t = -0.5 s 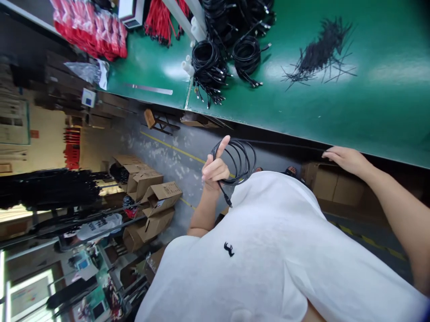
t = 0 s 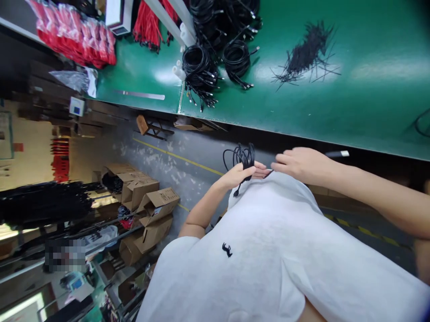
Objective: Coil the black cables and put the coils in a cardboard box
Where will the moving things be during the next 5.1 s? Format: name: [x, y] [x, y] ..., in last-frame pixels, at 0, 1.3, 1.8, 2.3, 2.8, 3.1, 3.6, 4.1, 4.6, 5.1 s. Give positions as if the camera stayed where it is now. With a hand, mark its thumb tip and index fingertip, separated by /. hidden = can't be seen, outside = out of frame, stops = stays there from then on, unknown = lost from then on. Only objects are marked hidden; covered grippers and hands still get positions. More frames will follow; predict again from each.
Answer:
black cable: [242, 161] [248, 140] [246, 147] [237, 164] [237, 147] [244, 156] [247, 160] [257, 137] [275, 131] [273, 122]
left hand: [258, 167]/[263, 168] [231, 133]/[238, 145] [226, 140]/[229, 155] [224, 149]/[228, 163] [229, 150]/[230, 157] [246, 153]/[246, 166] [243, 146]/[243, 163] [266, 145]/[259, 154] [281, 134]/[278, 148] [289, 128]/[287, 140]
right hand: [280, 168]/[282, 172] [262, 137]/[258, 144] [250, 140]/[252, 125] [238, 146]/[231, 145] [243, 138]/[244, 144] [249, 150]/[251, 159] [256, 145]/[249, 142] [269, 145]/[260, 134] [280, 137]/[266, 138] [289, 129]/[277, 132]

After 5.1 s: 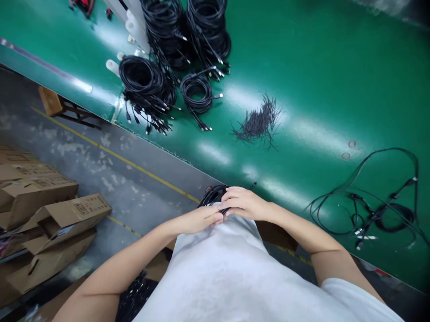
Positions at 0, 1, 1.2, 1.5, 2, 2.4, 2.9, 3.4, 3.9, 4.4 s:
black cable: [216, 198] [201, 186] [213, 195] [190, 188] [179, 187] [184, 191] [184, 207] [185, 208] [189, 205] [192, 181]
left hand: [227, 216]/[224, 223] [209, 193]/[214, 199] [213, 201]/[215, 206] [185, 202]/[188, 196] [181, 196]/[184, 184] [187, 194]/[193, 193] [190, 197]/[193, 198] [187, 197]/[191, 195] [192, 198]/[192, 196] [198, 184]/[198, 168]
right hand: [227, 216]/[218, 209] [239, 184]/[239, 183] [208, 197]/[213, 198] [186, 191]/[192, 189] [172, 196]/[184, 197] [188, 197]/[187, 194] [189, 202]/[193, 200] [194, 196]/[188, 194] [200, 192]/[201, 190] [196, 176]/[201, 178]

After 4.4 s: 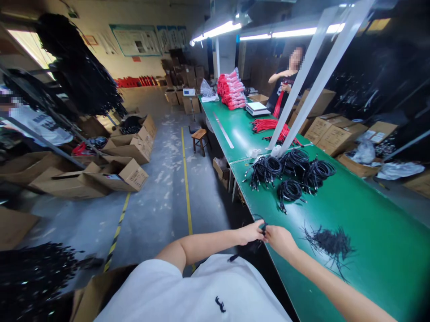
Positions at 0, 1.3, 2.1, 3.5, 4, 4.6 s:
black cable: [259, 233] [275, 249] [277, 258] [315, 256] [312, 195] [271, 194]
left hand: [264, 239]/[268, 228] [276, 256]/[277, 249] [282, 260]/[281, 257] [313, 242]/[314, 248] [297, 183]/[306, 188] [271, 190]/[270, 194]
right hand: [267, 232]/[268, 237] [281, 247]/[282, 250] [284, 256]/[282, 257] [322, 266]/[313, 265] [324, 197]/[319, 199] [287, 198]/[284, 198]

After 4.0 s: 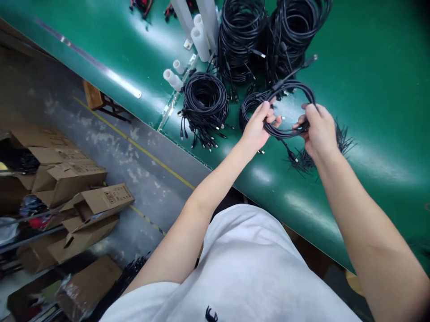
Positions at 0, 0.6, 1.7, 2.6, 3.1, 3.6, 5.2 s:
black cable: [289, 109] [227, 162] [261, 128] [311, 103] [262, 120] [256, 139] hidden
small stack of black cable coils: [254, 109] [254, 109] [254, 109] [254, 109] [255, 131] [256, 150] [185, 127]
left hand: [261, 103]/[277, 100] [223, 160]/[228, 159] [247, 116]/[256, 124] [290, 115]/[284, 94] [270, 116]/[260, 109] unknown
right hand: [308, 105]/[300, 107] [257, 130]/[254, 129] [299, 98]/[277, 112] [317, 109]/[317, 100] unknown

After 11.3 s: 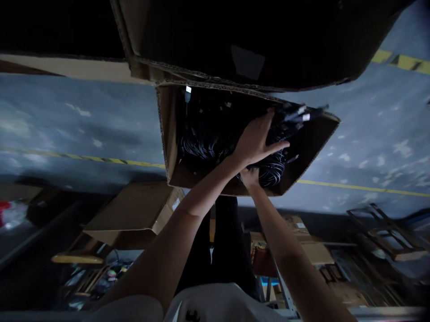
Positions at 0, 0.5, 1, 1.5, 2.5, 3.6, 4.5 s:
thick stack of black cable coils: [269, 148] [264, 148] [257, 154] [244, 155] stops
left hand: [291, 149]/[280, 115] [248, 131]/[242, 120] [226, 161]/[222, 151] [208, 212]/[210, 208] [260, 289]/[258, 282] [266, 309]/[259, 297] [262, 312]/[251, 296]

